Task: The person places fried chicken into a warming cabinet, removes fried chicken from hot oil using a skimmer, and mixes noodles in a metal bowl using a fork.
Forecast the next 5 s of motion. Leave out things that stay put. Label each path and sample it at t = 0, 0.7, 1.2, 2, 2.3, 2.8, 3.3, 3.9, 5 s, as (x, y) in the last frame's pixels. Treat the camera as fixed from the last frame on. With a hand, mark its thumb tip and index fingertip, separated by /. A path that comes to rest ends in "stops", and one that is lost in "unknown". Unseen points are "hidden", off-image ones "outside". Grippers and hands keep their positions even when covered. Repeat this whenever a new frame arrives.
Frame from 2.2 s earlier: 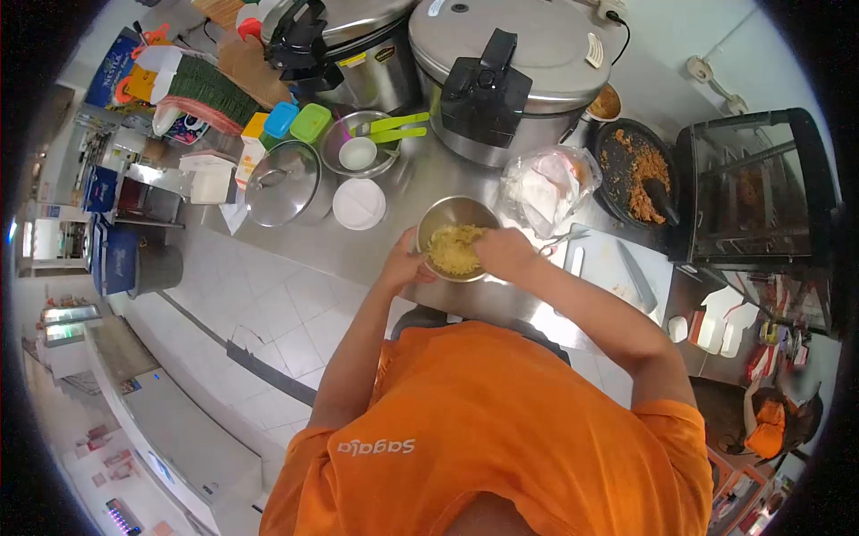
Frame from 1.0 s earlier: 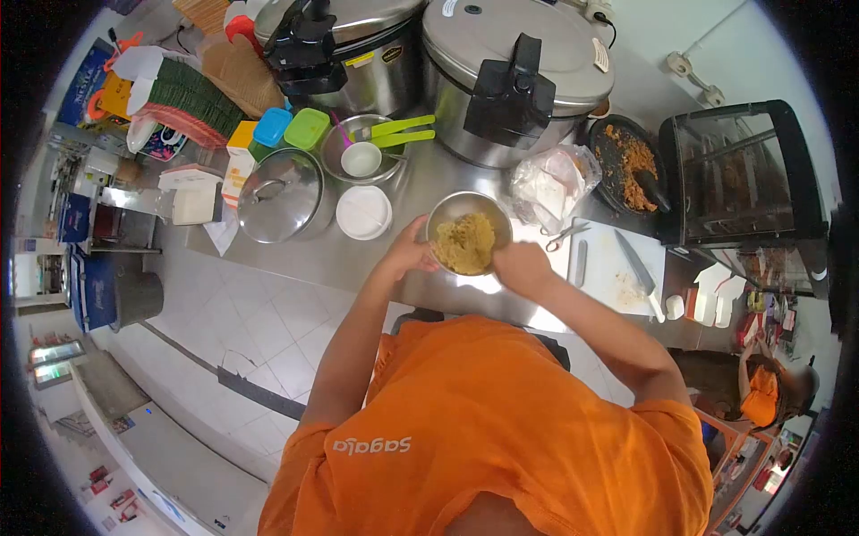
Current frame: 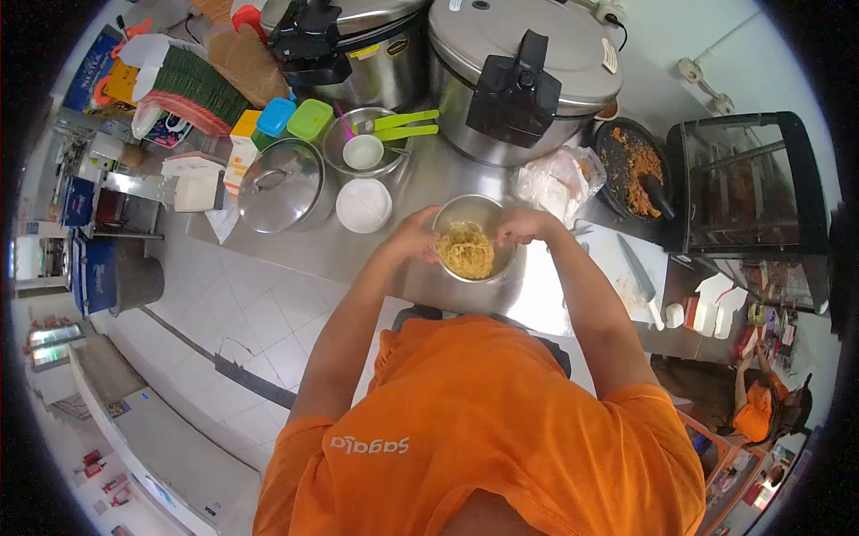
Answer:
metal mixing bowl: (474, 239) (458, 225) (466, 229) (455, 235) (451, 240) (457, 235) stops
metal fork: (491, 240) (504, 233) (499, 233) hidden hidden (481, 240) (494, 213) (486, 228) (487, 223)
yellow noodles: (466, 249) (459, 229) (464, 230) (462, 231) (452, 243) (452, 248) (456, 235) stops
left hand: (439, 235)/(440, 209) (421, 235)/(416, 211) (430, 236)/(427, 210) (423, 244)/(415, 217) (419, 250)/(416, 222) (420, 243)/(417, 220) stops
right hand: (500, 240)/(502, 244) (519, 239)/(515, 231) (513, 235)/(514, 239) (515, 214)/(525, 210) (502, 199)/(509, 202) (487, 241)/(497, 243) (507, 221)/(513, 223) (497, 229)/(501, 232) (494, 227)/(499, 236)

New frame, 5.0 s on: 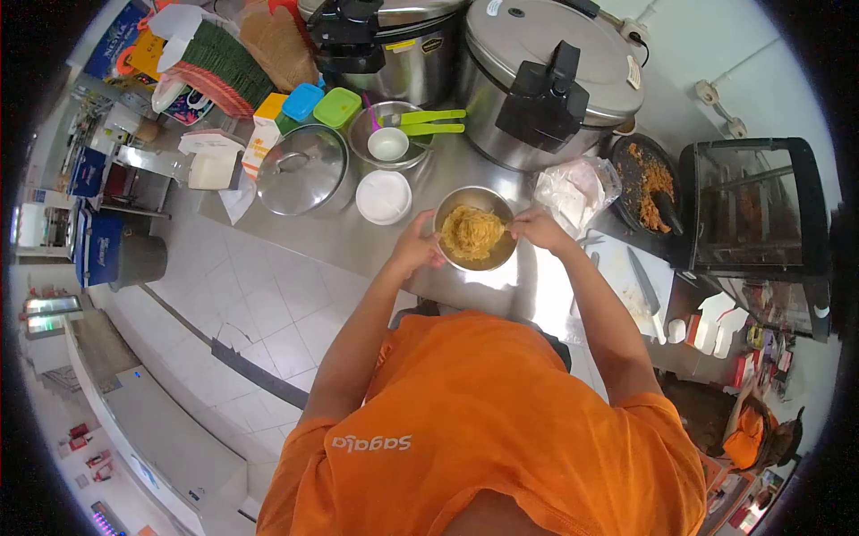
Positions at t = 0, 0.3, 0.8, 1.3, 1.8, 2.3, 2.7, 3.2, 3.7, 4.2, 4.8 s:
metal fork: (506, 224) (508, 211) (496, 210) (505, 255) (491, 217) (500, 241) (498, 235) (526, 220) (487, 233) (514, 227) (501, 230)
right hand: (512, 228)/(517, 237) (513, 218)/(517, 222) (503, 203)/(508, 204) (512, 272)/(519, 273) (499, 212)/(506, 211) (505, 245)/(516, 251) (517, 239)/(514, 247) (543, 217)/(552, 219) (499, 236)/(496, 243) (527, 222)/(533, 226) (503, 232)/(506, 238)

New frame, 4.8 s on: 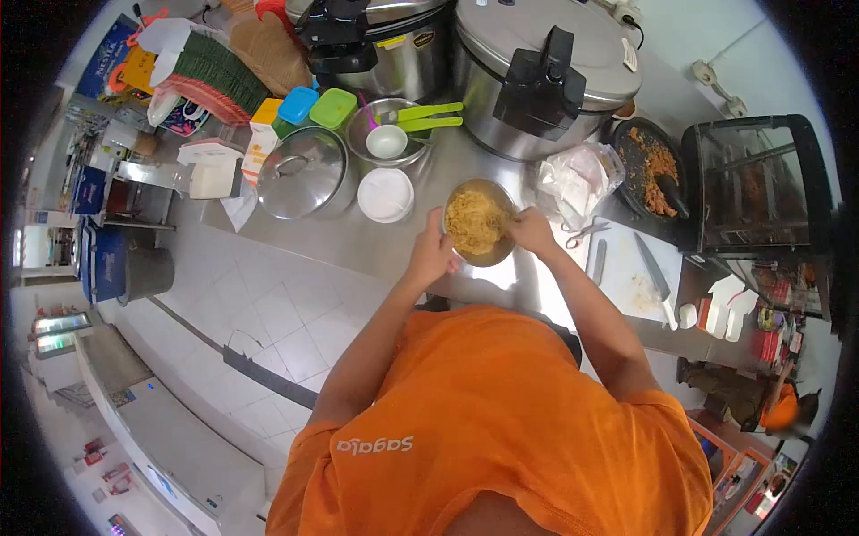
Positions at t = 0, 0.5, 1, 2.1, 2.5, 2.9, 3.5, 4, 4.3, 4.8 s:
metal fork: (506, 221) (508, 207) (506, 197) (502, 205) (504, 231) (504, 233) (505, 236) (528, 217) (518, 218) (501, 220)
left hand: (448, 238)/(442, 212) (434, 237)/(424, 216) (432, 236)/(427, 211) (438, 233)/(434, 206) (443, 229)/(435, 207) (442, 234)/(438, 212) (446, 246)/(435, 220) (432, 243)/(424, 220) (445, 244)/(438, 220) (433, 245)/(421, 223)
right hand: (508, 223)/(511, 229) (526, 210)/(524, 217) (515, 200)/(523, 200) (513, 198)/(519, 202) (506, 229)/(517, 234) (517, 223)/(525, 227) (516, 237)/(522, 244) (540, 209)/(551, 207) (501, 228)/(512, 228) (517, 223)/(518, 232)

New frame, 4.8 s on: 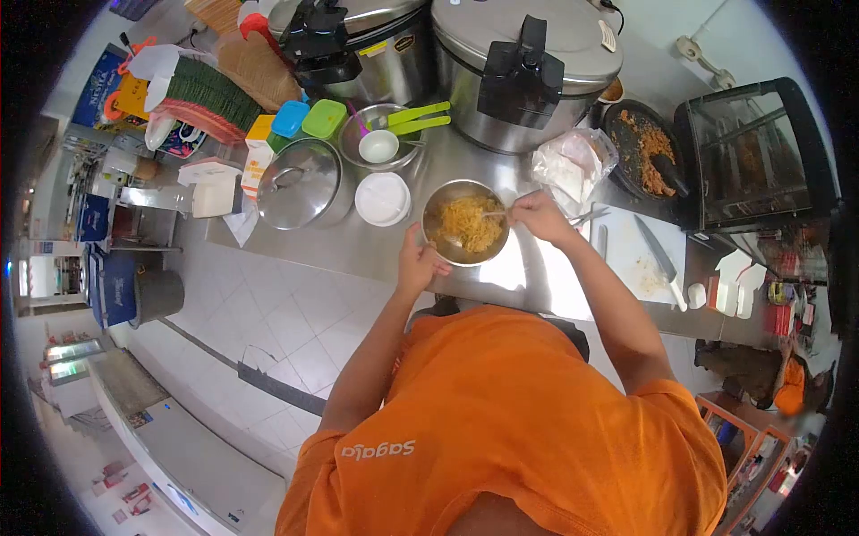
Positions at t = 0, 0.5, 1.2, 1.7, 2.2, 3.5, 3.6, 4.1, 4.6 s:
metal fork: (495, 213) (504, 205) (491, 202) (513, 161) (539, 120) (497, 215) (499, 218) (486, 214) (502, 189)
yellow noodles: (471, 222) (469, 221) (454, 214) (458, 189) (456, 167) (459, 216) stops
right hand: (512, 214)/(514, 223) (514, 218)/(520, 218) (514, 204)/(513, 215) (540, 167)/(543, 183) (576, 132)/(574, 152) (510, 207)/(513, 211) (512, 212)/(515, 215) (493, 210)/(501, 218) (509, 188)/(522, 198)

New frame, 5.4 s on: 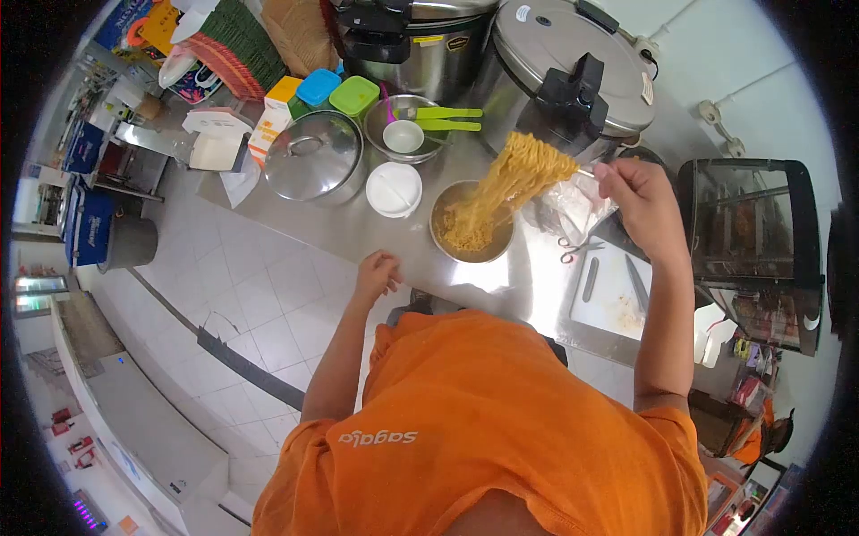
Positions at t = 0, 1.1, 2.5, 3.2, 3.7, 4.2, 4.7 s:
metal fork: (584, 172) hidden hidden (518, 219) (564, 171) (515, 236) (513, 229)
yellow noodles: (499, 190) (468, 223) (471, 225) (476, 226) (498, 196) (474, 223) (482, 222)
left hand: (394, 260)/(396, 260) (413, 279)/(412, 272) (451, 244)/(440, 219) (451, 246)/(441, 219) (449, 242)/(439, 233) (446, 240)/(437, 232) (452, 238)/(446, 231)
right hand: (600, 169)/(610, 195) (514, 223)/(516, 225) (509, 230)/(512, 228) (531, 220)/(533, 229) (579, 179)/(583, 188) (528, 242)/(529, 241) (521, 209)/(521, 207)

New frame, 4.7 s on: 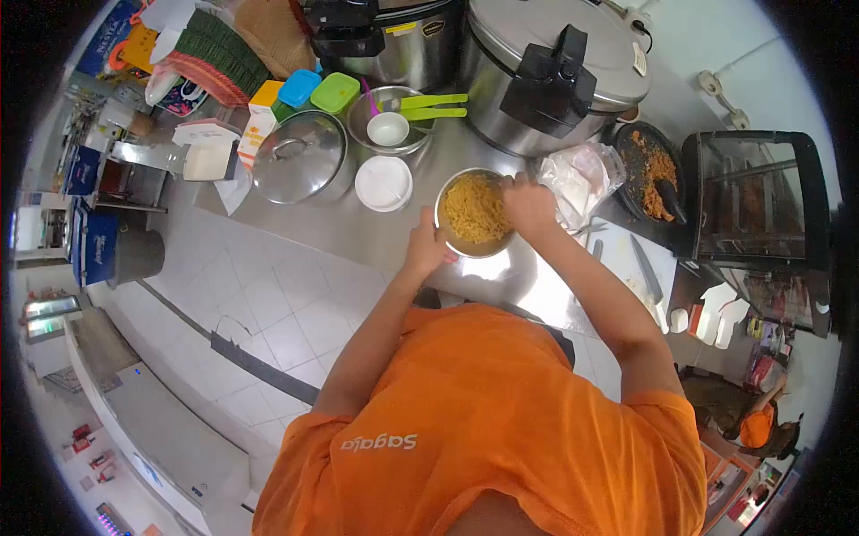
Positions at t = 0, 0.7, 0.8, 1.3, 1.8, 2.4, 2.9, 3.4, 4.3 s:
metal fork: (506, 216) (502, 205) (504, 203) (492, 185) (485, 236) (515, 220) (567, 247) hidden hidden
left hand: (444, 229)/(437, 222) (458, 240)/(451, 233) (455, 237)/(449, 232) (446, 237)/(437, 229) (451, 238)/(441, 233) (447, 230)/(441, 227) (463, 297)/(464, 302) (390, 424)/(374, 416) (286, 480)/(291, 477)
right hand: (513, 194)/(513, 192) (507, 204)/(515, 212) (511, 201)/(519, 207) (504, 200)/(506, 197) (497, 235)/(500, 247) (522, 232)/(530, 236) (603, 326)/(604, 313) (496, 408)/(490, 392) (369, 420)/(376, 417)

